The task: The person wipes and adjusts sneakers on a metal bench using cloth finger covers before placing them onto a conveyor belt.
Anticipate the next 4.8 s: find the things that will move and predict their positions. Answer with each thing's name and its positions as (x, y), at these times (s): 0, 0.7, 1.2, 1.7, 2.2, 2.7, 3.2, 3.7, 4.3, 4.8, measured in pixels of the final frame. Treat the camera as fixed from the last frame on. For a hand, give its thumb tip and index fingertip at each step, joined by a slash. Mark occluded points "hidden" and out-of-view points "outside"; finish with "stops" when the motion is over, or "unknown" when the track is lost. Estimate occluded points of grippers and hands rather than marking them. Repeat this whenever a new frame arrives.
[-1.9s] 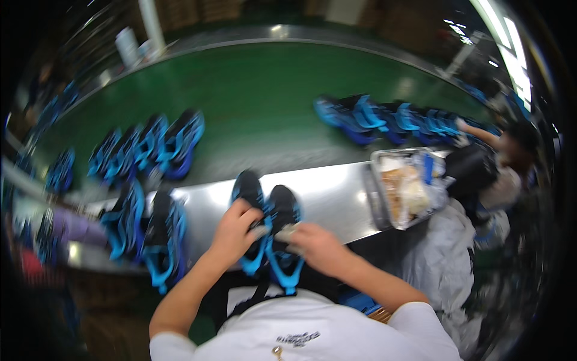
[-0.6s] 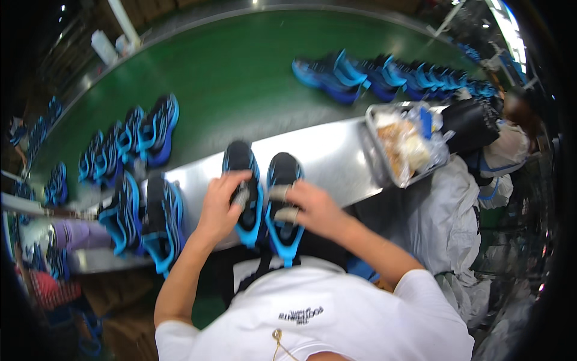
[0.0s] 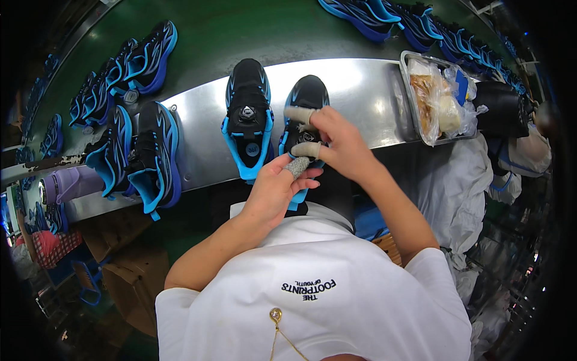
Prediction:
black and blue sneaker: (304, 135) (298, 137) (299, 136) (299, 136) (296, 139) (293, 137) (297, 137) (299, 134) (298, 32) (298, 32)
left hand: (300, 159)/(310, 153) (310, 162)/(319, 154) (311, 161)/(320, 156) (310, 162)/(319, 156) (298, 141)/(293, 130) (300, 146)/(304, 127) (292, 153)/(316, 136) (276, 139)/(287, 108) (247, 127)/(253, 107) (249, 126)/(259, 104)
right hand: (308, 144)/(294, 109) (304, 155)/(288, 127) (302, 151)/(290, 125) (302, 155)/(287, 127) (300, 162)/(304, 108) (303, 159)/(303, 107) (324, 143)/(319, 112) (319, 153)/(317, 110) (281, 75)/(272, 59) (257, 79)/(263, 59)

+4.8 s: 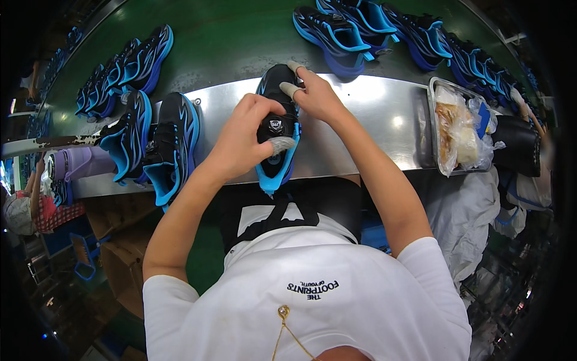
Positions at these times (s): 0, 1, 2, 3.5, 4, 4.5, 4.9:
black and blue sneaker: (278, 126) (279, 126) (271, 127) (271, 126) (273, 124) (207, 14) (202, 19)
black and blue sneaker: (332, 42) (332, 42) (332, 42) (332, 42) (294, 40) (251, 16) (242, 18)
black and blue sneaker: (359, 20) (359, 20) (359, 20) (359, 20) (359, 20) (359, 20) (300, 7)
black and blue sneaker: (417, 38) (417, 38) (417, 38) (417, 38) (417, 38) (417, 38) (376, 24)
left hand: (271, 136)/(284, 115) (284, 138)/(283, 110) (257, 159)/(270, 163) (262, 153)/(278, 148) (275, 191)/(293, 164) (220, 25)/(217, 10) (337, 37)/(330, 21)
right hand: (283, 87)/(292, 66) (285, 82)/(290, 62) (287, 136)/(264, 113) (274, 143)/(251, 123) (321, 66)/(311, 33) (254, 29)/outside (405, 48)/(395, 18)

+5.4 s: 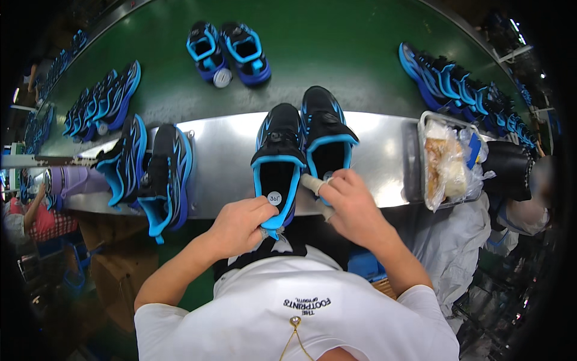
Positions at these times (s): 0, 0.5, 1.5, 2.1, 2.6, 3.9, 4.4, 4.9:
black and blue sneaker: (279, 164) (278, 183) (278, 178) (282, 175) (282, 176) (291, 174) (281, 177) (276, 182)
black and blue sneaker: (325, 144) (326, 165) (325, 166) (331, 165) (334, 165) (344, 169) (332, 170) (329, 173)
left hand: (263, 226)/(273, 217) (275, 175)/(286, 149) (277, 208)/(298, 178) (274, 190)/(283, 176) (274, 185)/(276, 172) (279, 189)/(286, 168) (277, 190)/(281, 168) (268, 189)/(281, 171)
right hand: (329, 205)/(311, 180) (341, 161)/(334, 131) (320, 187)/(315, 155) (307, 187)/(313, 173) (322, 181)/(311, 161) (323, 174)/(324, 162) (326, 180)/(325, 151) (328, 183)/(323, 150)

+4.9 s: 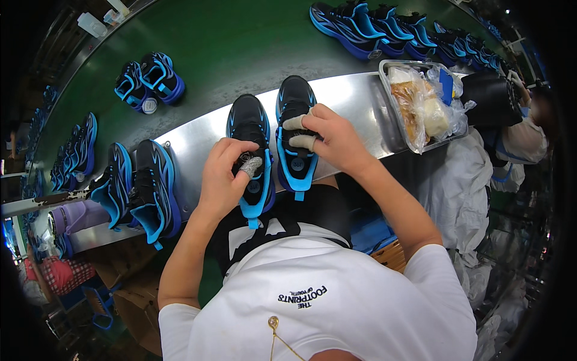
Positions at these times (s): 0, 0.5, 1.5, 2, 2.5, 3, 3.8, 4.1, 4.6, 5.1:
black and blue sneaker: (250, 158) (251, 148) (251, 148) (251, 148) (251, 148) (254, 154) (253, 156) (250, 156) (244, 161) (232, 131)
black and blue sneaker: (297, 135) (301, 131) (301, 130) (299, 130) (300, 131) (299, 134) (297, 136) (297, 135) (295, 138) (277, 125)
left hand: (245, 166)/(252, 146) (296, 162)/(305, 157) (301, 162)/(309, 153) (302, 158)/(309, 152) (302, 160)/(310, 154) (257, 160)/(260, 139) (257, 166)/(255, 140) (257, 168)/(258, 143) (245, 174)/(250, 151) (274, 169)/(271, 154)
right hand: (301, 146)/(286, 116) (304, 142)/(291, 120) (304, 145)/(291, 122) (305, 147)/(286, 122) (302, 148)/(288, 127) (330, 106)/(325, 83) (302, 120)/(289, 108) (301, 122)/(289, 110) (322, 119)/(311, 107) (322, 126)/(315, 114)

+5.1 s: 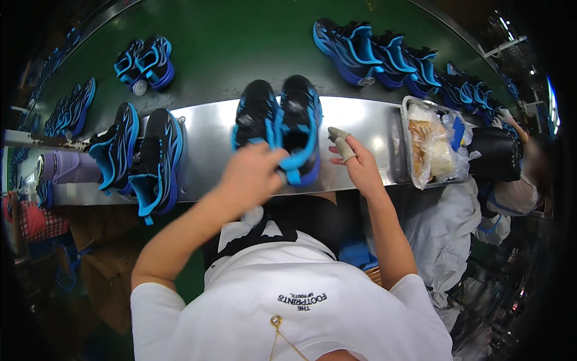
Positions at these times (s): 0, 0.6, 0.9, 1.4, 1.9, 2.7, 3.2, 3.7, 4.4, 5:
black and blue sneaker: (256, 125) (177, 52) stops
black and blue sneaker: (299, 130) (215, 39) stops
black and blue sneaker: (348, 52) (342, 50) (352, 59) (255, 141) (254, 147) (252, 150) (252, 148) (255, 145) (258, 145) (261, 146)
black and blue sneaker: (390, 60) (383, 57) (377, 50) (304, 140) (307, 153) (296, 155) (299, 160) (306, 160) (308, 163) (307, 165)
left hand: (285, 172)/(285, 157) (263, 176)/(276, 159) (257, 201)/(264, 190) (261, 157)/(236, 127) (247, 145)/(257, 118) (247, 163)/(264, 155) (251, 171)/(259, 148) (251, 153)/(253, 144) (259, 158)/(267, 138) (261, 158)/(271, 139)
right hand: (338, 142)/(333, 129) (361, 75)/(367, 63) (382, 86)/(385, 71) (277, 205)/(280, 181) (316, 143)/(306, 120) (315, 160)/(298, 137) (288, 190)/(286, 170) (295, 175)/(290, 168) (298, 182)/(291, 162) (305, 182)/(293, 159)

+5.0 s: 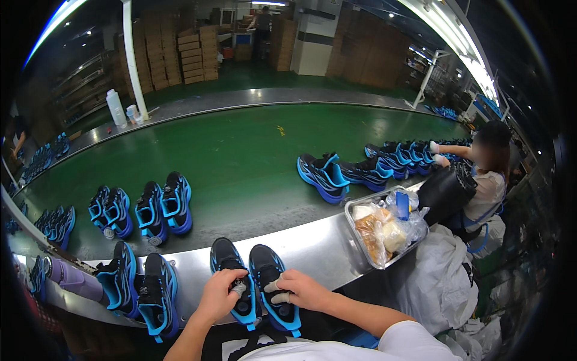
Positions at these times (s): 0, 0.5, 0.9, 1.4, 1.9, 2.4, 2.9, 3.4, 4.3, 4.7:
left hand: (238, 291)/(242, 276) (236, 290)/(242, 276) (258, 303)/(257, 297) (276, 301)/(279, 298) (227, 294)/(229, 280) (239, 300)/(244, 286) (263, 298)/(275, 297) (271, 303)/(278, 300) (259, 308)/(263, 303) (229, 290)/(231, 274)
right hand: (278, 302)/(263, 287) (276, 299)/(269, 285) (277, 297)/(268, 280) (280, 289)/(268, 276) (274, 295)/(260, 275) (264, 277)/(255, 267) (256, 262)/(247, 256) (271, 296)/(260, 283) (278, 282)/(270, 261) (282, 270)/(273, 261)

